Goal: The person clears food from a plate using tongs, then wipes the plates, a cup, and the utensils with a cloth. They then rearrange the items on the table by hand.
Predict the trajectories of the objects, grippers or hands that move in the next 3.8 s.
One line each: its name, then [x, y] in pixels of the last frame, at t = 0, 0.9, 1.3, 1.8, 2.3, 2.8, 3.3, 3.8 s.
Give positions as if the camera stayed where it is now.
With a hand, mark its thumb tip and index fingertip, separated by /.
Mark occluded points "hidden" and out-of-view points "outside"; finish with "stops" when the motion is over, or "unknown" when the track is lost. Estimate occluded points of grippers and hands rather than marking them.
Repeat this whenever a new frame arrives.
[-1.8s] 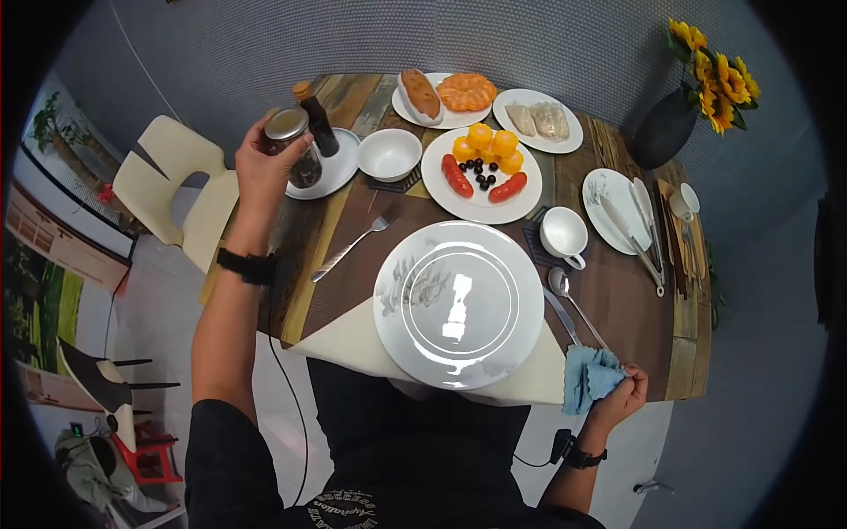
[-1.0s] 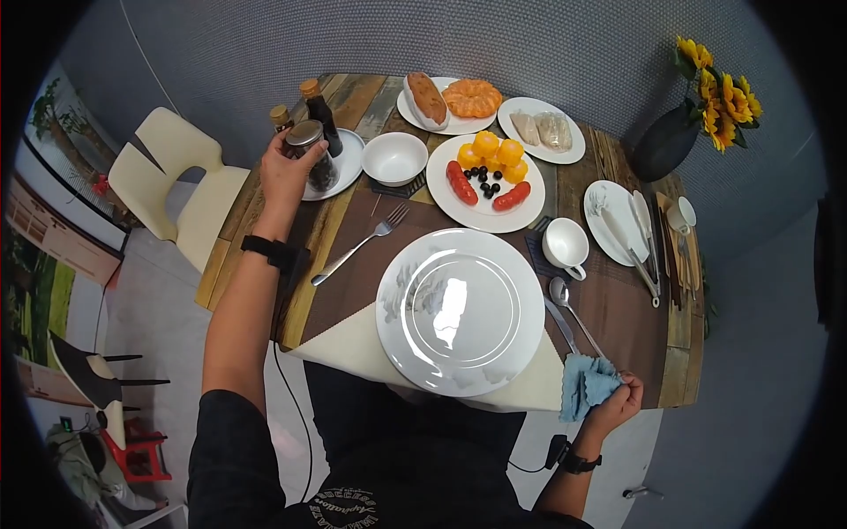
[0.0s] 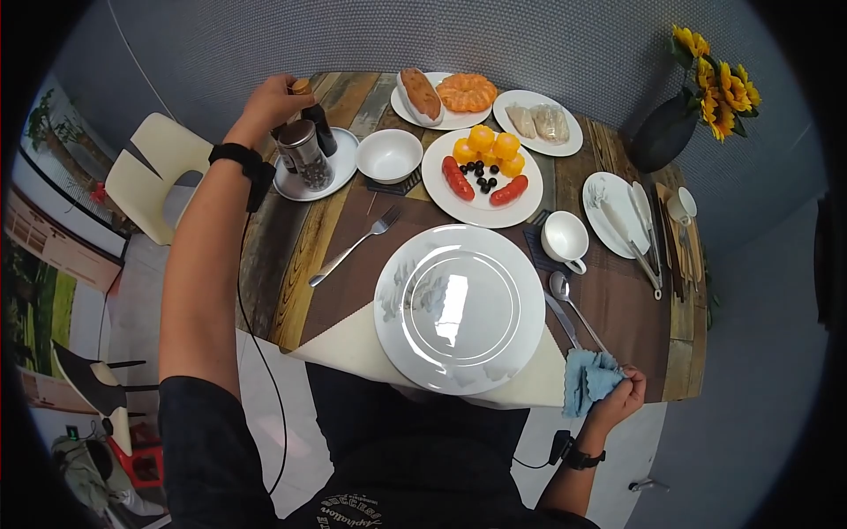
light blue cloth: [590, 380] [590, 379] [589, 381] [644, 391] [655, 367] [573, 363] [649, 426] [675, 400]
left hand: [315, 99]/[300, 93] [319, 101]/[308, 98] [284, 71]/[261, 59] [409, 405]/[394, 377] [298, 292]/[308, 304] [303, 296]/[310, 309] [307, 300]/[312, 311] unknown
right hand: [625, 380]/[622, 373] [625, 379]/[623, 372] [629, 382]/[626, 375] [689, 372]/[682, 366] [654, 376]/[677, 364] [574, 398]/[574, 372] [656, 427]/[657, 428] [720, 383]/[705, 385]

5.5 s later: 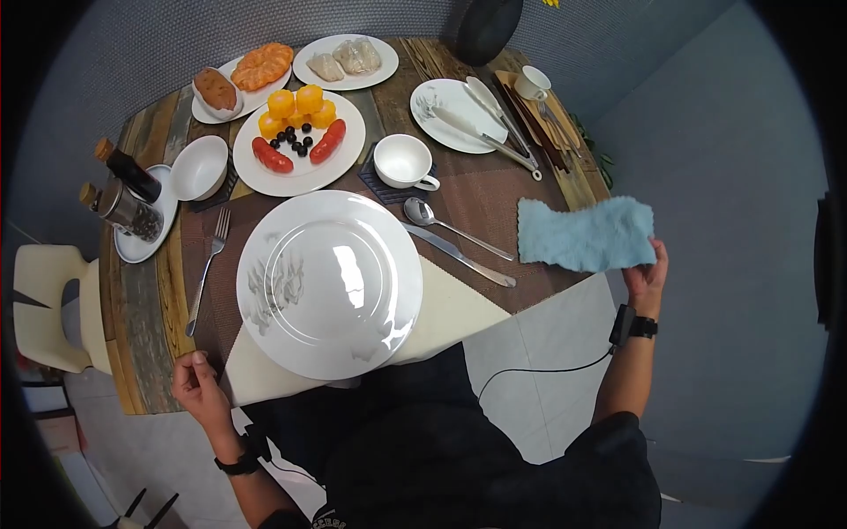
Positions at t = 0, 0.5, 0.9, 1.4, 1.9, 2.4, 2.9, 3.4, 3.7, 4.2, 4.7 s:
light blue cloth: [586, 234] [558, 238] [557, 237] [576, 237] [600, 209] [589, 199] [582, 175] [575, 190] [602, 207] [641, 225] [255, 413]
right hand: [650, 238]/[637, 223] [574, 235]/[571, 214] [575, 237]/[592, 226] [608, 226]/[599, 228] [632, 222]/[627, 218] [580, 214]/[585, 194] [567, 183]/[571, 168] [570, 204]/[569, 183] [595, 222]/[596, 203] [640, 242]/[630, 238] [325, 464]/[283, 445]

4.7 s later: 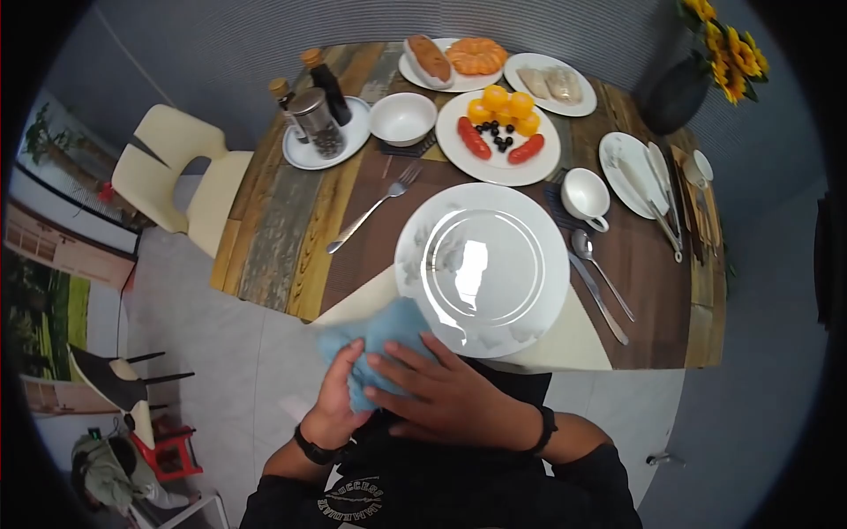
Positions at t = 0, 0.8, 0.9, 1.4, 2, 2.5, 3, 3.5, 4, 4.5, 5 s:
light blue cloth: [375, 344] [271, 254] [271, 252] [268, 242] [273, 199] [266, 188] [272, 140] [222, 256] [326, 202] [275, 277] [232, 252]
left hand: [333, 342]/[375, 328] [283, 274]/[269, 238] [274, 262]/[257, 225] [280, 271]/[270, 237] [273, 178]/[268, 154] [269, 200]/[263, 177] [265, 148]/[265, 132] [218, 267]/[216, 252] [307, 217]/[327, 196] [272, 301]/[284, 272] [227, 273]/[236, 249]
right hand: [412, 418]/[390, 383] [631, 337]/[628, 325] [626, 335]/[624, 324] [621, 332]/[617, 326] [622, 333]/[619, 326] [621, 332]/[617, 328] stops

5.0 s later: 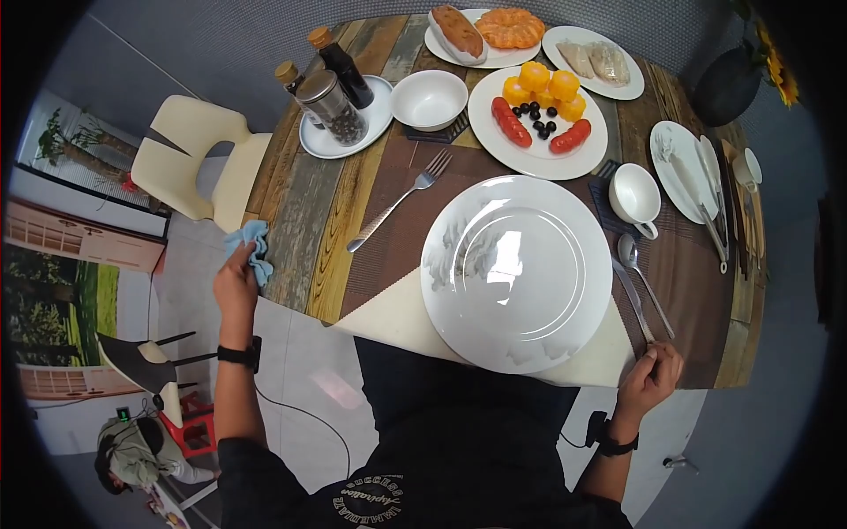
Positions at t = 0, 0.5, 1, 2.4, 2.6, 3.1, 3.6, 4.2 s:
light blue cloth: [250, 249] [232, 250] [260, 230] [775, 356] [745, 340] [745, 338] [741, 349] [741, 349]
left hand: [246, 269]/[254, 245] [225, 261]/[228, 245] [245, 245]/[251, 225] [349, 293]/[355, 284] [336, 272]/[342, 263] [332, 263]/[335, 256] [334, 263]/[334, 254] [336, 270]/[336, 269]
right hand: [654, 352]/[650, 350] [653, 353]/[650, 350] [654, 353]/[656, 353] [776, 354]/[772, 354] [747, 347]/[749, 347] [734, 337]/[747, 325] [699, 345]/[695, 352] [694, 345]/[693, 347]

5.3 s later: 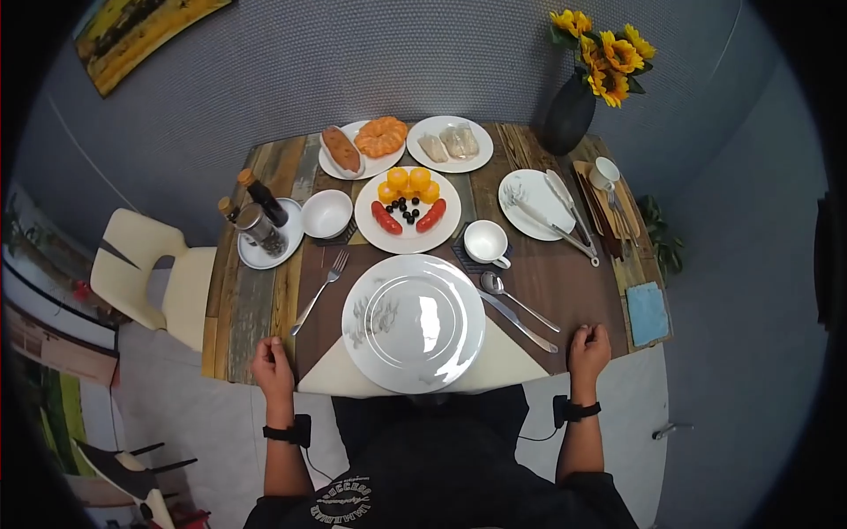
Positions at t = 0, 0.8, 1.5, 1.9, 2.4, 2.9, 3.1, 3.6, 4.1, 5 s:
left hand: [277, 339]/[281, 344] [353, 357]/[343, 369] [352, 353]/[346, 365] [352, 353]/[346, 365] [352, 353]/[347, 364] [353, 353]/[347, 365] [352, 354]/[347, 365] [350, 332]/[338, 317] [388, 268]/[371, 263] [364, 270]/[355, 259]
right hand: [586, 326]/[588, 336] [476, 343]/[482, 348] [475, 343]/[485, 356] [475, 344]/[485, 358] [475, 343]/[483, 355] [474, 344]/[484, 355] [475, 344]/[483, 354] [474, 328]/[483, 319] [410, 273]/[431, 264] [430, 279]/[442, 257]

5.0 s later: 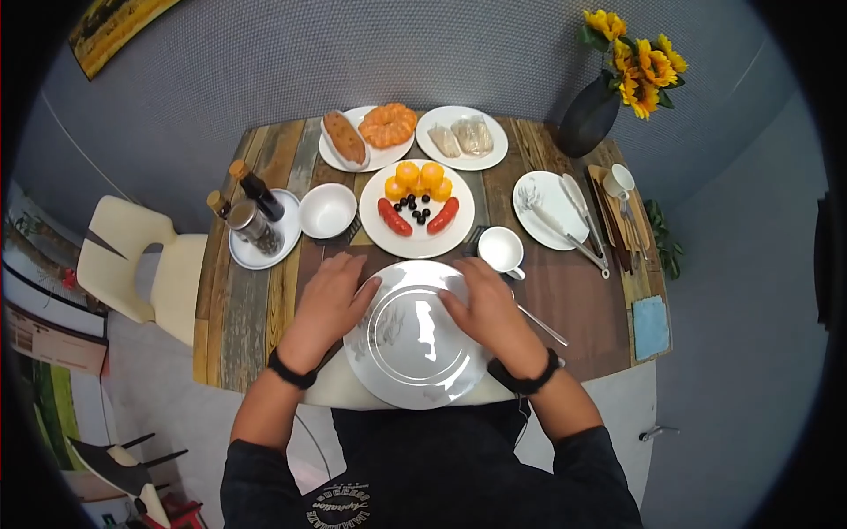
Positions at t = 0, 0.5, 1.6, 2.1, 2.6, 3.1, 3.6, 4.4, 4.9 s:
left hand: [373, 282]/[363, 269] [352, 368]/[347, 375] [321, 364]/[313, 380] [315, 367]/[311, 382] [317, 366]/[313, 377] stops
right hand: [446, 295]/[460, 271] [495, 355]/[496, 357] [502, 363]/[506, 371] [511, 367]/[511, 363] [501, 366]/[505, 363] [500, 361]/[502, 363] [498, 362]/[500, 362] [549, 321]/[552, 321] [542, 318]/[545, 309]

